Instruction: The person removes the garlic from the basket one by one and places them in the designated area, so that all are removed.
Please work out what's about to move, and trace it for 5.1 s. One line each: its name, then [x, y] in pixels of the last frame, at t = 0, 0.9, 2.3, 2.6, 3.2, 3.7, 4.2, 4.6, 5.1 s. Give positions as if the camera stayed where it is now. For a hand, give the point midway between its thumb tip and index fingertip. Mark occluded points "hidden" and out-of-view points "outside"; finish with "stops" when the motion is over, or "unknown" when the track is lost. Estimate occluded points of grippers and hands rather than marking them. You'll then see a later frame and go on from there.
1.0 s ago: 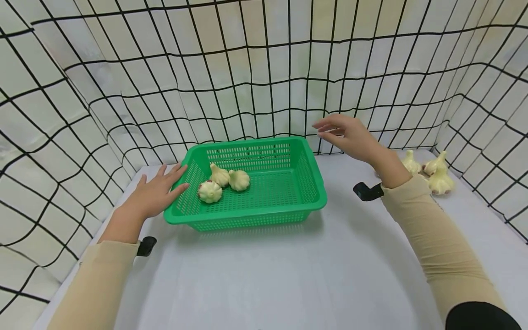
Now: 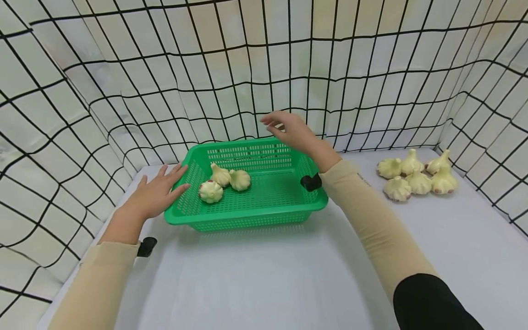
white garlic bulb: [240, 181] [240, 181] [243, 181] [245, 180] [244, 172] [254, 169] [264, 162] [276, 158] [292, 153]
right hand: [255, 126] [226, 169] [231, 183] [233, 181] [234, 173] [243, 171] [252, 163] [263, 160] [281, 155]

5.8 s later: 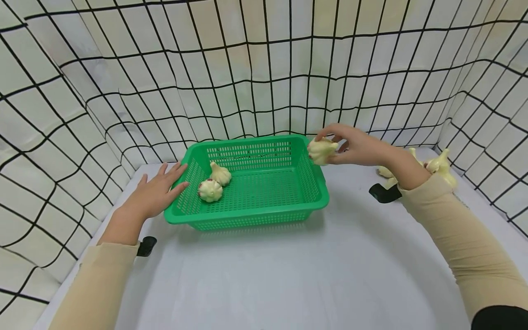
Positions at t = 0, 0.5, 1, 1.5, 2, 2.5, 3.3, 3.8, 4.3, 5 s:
white garlic bulb: [321, 151] [345, 161] [365, 174] [382, 185] [396, 197] [409, 204] [411, 210] stops
right hand: [311, 152] [335, 160] [353, 173] [369, 185] [383, 195] [395, 202] [397, 206] [395, 205] [397, 206] [405, 198]

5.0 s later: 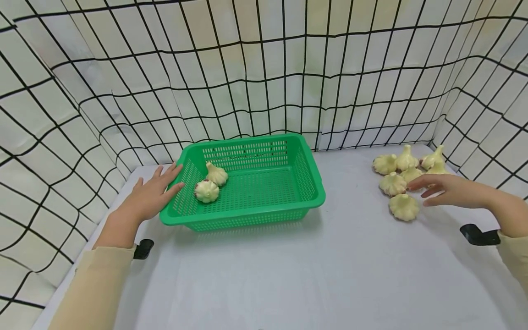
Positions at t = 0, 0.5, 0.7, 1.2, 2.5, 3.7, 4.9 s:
right hand: [401, 195] [396, 176] [392, 166] [359, 152] [252, 126] [204, 177] [197, 192]

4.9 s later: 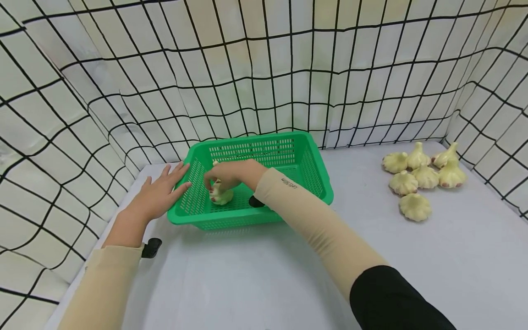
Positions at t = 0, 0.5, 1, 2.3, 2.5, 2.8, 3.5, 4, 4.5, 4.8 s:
white garlic bulb with purple marks: [221, 193] [227, 195] [229, 191] [233, 161] [234, 159] [240, 157] [269, 152] [294, 150] [321, 142] [336, 140]
right hand: [203, 191] [207, 197] [213, 192] [225, 166] [227, 163] [235, 162] [261, 157] [288, 154] [316, 145] [330, 144]

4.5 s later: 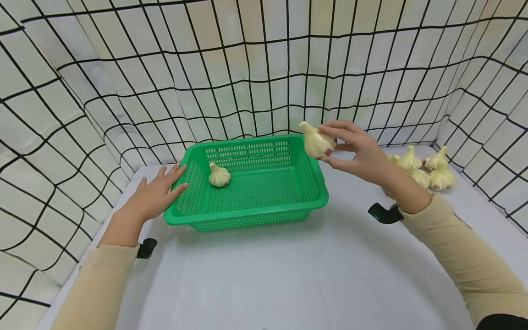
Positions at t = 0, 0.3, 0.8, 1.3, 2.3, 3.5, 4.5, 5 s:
white garlic bulb with purple marks: [318, 143] [331, 141] [347, 142] [365, 147] [418, 157] [438, 187] [436, 198] [436, 200]
right hand: [312, 147] [326, 146] [342, 148] [360, 152] [410, 157] [428, 190] [423, 199] [423, 199]

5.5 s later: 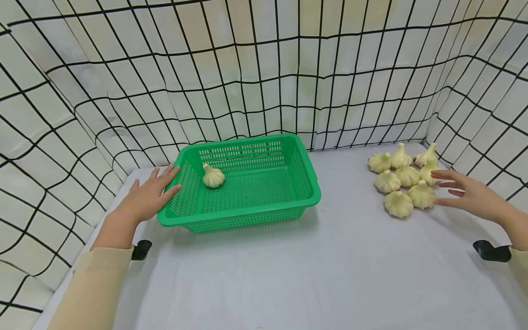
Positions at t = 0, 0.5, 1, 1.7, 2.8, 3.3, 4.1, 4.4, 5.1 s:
white garlic bulb: [213, 177] [213, 177] [213, 177] [213, 177] [213, 177] [213, 177] [211, 182] [215, 185] [218, 189]
right hand: [417, 187] [409, 167] [356, 141] [280, 124] [210, 159] [203, 170] [201, 180] [202, 183] [205, 190]

